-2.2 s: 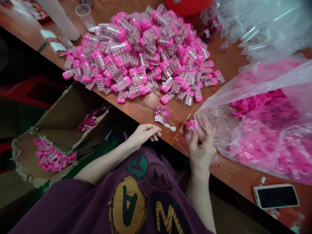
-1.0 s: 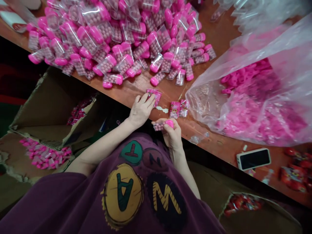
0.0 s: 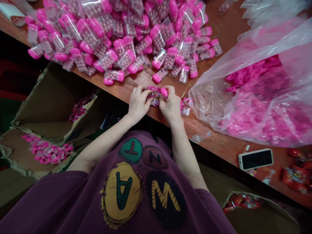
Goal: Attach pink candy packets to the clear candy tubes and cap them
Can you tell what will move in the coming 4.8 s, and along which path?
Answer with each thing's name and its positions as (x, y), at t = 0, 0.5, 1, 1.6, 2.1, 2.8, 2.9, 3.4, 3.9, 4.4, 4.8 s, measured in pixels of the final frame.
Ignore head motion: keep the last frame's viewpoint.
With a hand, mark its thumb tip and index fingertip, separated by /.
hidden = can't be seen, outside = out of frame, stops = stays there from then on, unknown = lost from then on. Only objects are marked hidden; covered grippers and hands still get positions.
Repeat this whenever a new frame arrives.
clear candy tube with pink cap: (165, 94) (172, 93) (171, 93) (176, 93) (171, 92) (171, 99) (170, 101) (169, 107) (167, 108) (167, 114) (168, 116)
pink printed packet sleeve: (154, 95) (157, 95) (158, 95) (160, 93) (156, 96) (156, 95) (158, 97) (155, 103) (154, 105) (149, 101) (149, 100)
left hand: (151, 97)/(152, 94) (150, 96)/(154, 94) (152, 93)/(151, 95) (155, 92)/(156, 90) (149, 94)/(148, 99) (158, 99)/(151, 107) (159, 100)/(151, 108) (163, 106)/(153, 113) (155, 103)/(149, 109) (150, 96)/(142, 105) (149, 96)/(142, 105)
right hand: (161, 96)/(161, 90) (167, 94)/(168, 88) (165, 93)/(167, 85) (168, 93)/(171, 83) (167, 93)/(168, 85) (157, 100)/(164, 92) (157, 102)/(164, 93) (158, 107)/(163, 100) (160, 106)/(161, 101) (177, 98)/(158, 108) (174, 100)/(158, 112)

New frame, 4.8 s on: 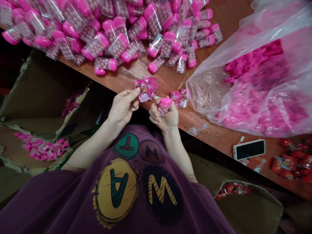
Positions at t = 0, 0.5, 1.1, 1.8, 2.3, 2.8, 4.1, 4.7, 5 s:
clear candy tube with pink cap: (164, 107) (156, 107) (149, 105) (151, 107) (149, 103) (148, 99) (191, 97) stops
pink printed packet sleeve: (144, 90) (140, 89) (145, 88) (147, 91) (144, 89) (147, 95) (191, 96) stops
clear candy tube with pink cap: hidden hidden hidden hidden hidden hidden (132, 50) (143, 84) (148, 100)
left hand: (144, 85)/(136, 95) (138, 81)/(133, 96) (145, 85)/(141, 96) (154, 95)/(147, 104) (151, 90)/(146, 101) (156, 100)/(150, 106) (134, 78)/(135, 86) (134, 85)/(142, 86) (152, 103)/(150, 97)
right hand: (171, 90)/(154, 103) (160, 99)/(151, 103) (154, 99)/(152, 99) (156, 99)/(152, 95) (146, 110)/(152, 92) (149, 107)/(153, 93) (126, 54)/(129, 49) (134, 95)/(143, 64) (151, 102)/(158, 89)

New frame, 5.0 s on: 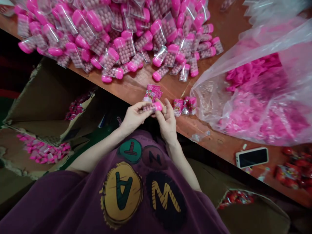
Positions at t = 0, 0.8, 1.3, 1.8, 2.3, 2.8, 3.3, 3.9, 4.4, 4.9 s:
clear candy tube with pink cap: (152, 107) (164, 112) (171, 109) hidden hidden hidden hidden hidden hidden (158, 124)
pink printed packet sleeve: (153, 92) (152, 96) (154, 96) (155, 96) (154, 101) (155, 107) (155, 106) (155, 108) (154, 107) (154, 110)
left hand: (156, 111)/(154, 105) (148, 99)/(146, 104) (148, 98)/(148, 103) (150, 96)/(148, 104) (150, 96)/(147, 104) (154, 106)/(148, 116) (159, 108)/(152, 115) stops
right hand: (155, 110)/(162, 96) (164, 107)/(167, 107) (174, 101)/(176, 102) (157, 103)/(152, 101) (157, 111)/(153, 108) (158, 115)/(151, 109) (159, 109)/(159, 116) (157, 112)/(155, 122) (158, 109)/(157, 114) (161, 108)/(155, 116)

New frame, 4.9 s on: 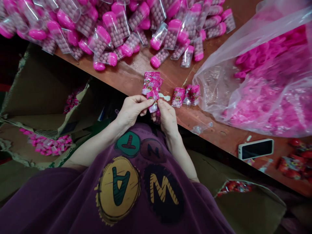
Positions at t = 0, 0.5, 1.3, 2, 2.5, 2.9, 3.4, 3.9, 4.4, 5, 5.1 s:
clear candy tube with pink cap: (157, 116) (156, 118) (157, 111) (154, 107) (153, 108) (152, 109) (152, 107) (153, 104) (152, 103) (151, 106) (149, 106)
pink printed packet sleeve: (153, 100) (150, 99) (144, 90) (148, 91) (150, 91) (148, 92) (148, 93) (150, 92) (151, 95) (148, 93) (146, 92)
left hand: (156, 99)/(148, 105) (152, 95)/(145, 102) (143, 85)/(139, 97) (148, 85)/(143, 98) (156, 95)/(152, 96) (158, 99)/(151, 106) (157, 98)/(152, 105) (157, 97)/(153, 106) (159, 98)/(153, 106) (153, 95)/(149, 106) (150, 92)/(146, 103)
right hand: (160, 97)/(154, 107) (158, 100)/(154, 106) (160, 105)/(155, 101) (158, 102)/(158, 93) (154, 104)/(156, 93) (153, 106)/(154, 92) (151, 108)/(153, 94) (154, 108)/(155, 94) (149, 110)/(155, 94) (148, 109)/(151, 95) (147, 110)/(150, 97)

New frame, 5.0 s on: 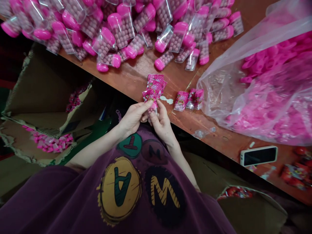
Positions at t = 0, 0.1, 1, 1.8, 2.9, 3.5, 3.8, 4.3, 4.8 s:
clear candy tube with pink cap: (153, 109) (151, 109) (149, 112) (150, 103) (179, 97) (196, 91) stops
pink printed packet sleeve: (150, 96) (148, 96) (146, 98) (149, 99) (179, 95) (197, 89) stops
pink printed packet sleeve: hidden hidden hidden hidden (154, 87) (155, 83) (151, 89) (130, 80) (107, 68)
left hand: (156, 98)/(151, 110) (153, 95)/(148, 106) (147, 96)/(140, 103) (157, 105)/(152, 113) (162, 107)/(160, 114) (148, 88)/(145, 101) (155, 91)/(150, 100) (137, 84)/(133, 95) (121, 74)/(120, 87)
right hand: (150, 112)/(153, 98) (149, 113)/(152, 99) (152, 112)/(151, 104) (150, 111)/(155, 102) (180, 106)/(186, 94) (159, 97)/(154, 90) (158, 101)/(152, 95) (153, 80)/(150, 72) (135, 50)/(131, 42)

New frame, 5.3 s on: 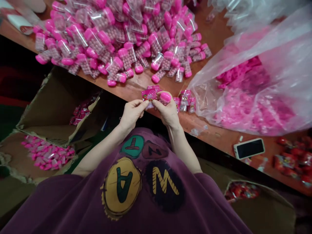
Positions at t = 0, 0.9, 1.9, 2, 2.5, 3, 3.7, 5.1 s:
clear candy tube with pink cap: (165, 99) (180, 115) (167, 120) (167, 120) (167, 120) (165, 119) (162, 110) (154, 120)
pink printed packet sleeve: (149, 98) (174, 116) (166, 109) (167, 109) (168, 108) (166, 107) (164, 101) (153, 108)
left hand: (151, 100)/(148, 106) (172, 112)/(163, 117) (162, 103)/(157, 113) (163, 103)/(158, 113) (169, 111)/(163, 115) (168, 111)/(162, 115) (166, 107)/(160, 112) (157, 109)/(153, 117)
right hand: (151, 99)/(158, 95) (172, 113)/(171, 108) (161, 121)/(167, 111) (161, 121)/(168, 111) (160, 121)/(166, 110) (166, 120)/(167, 110) (160, 114)/(163, 103) (156, 118)/(155, 108)

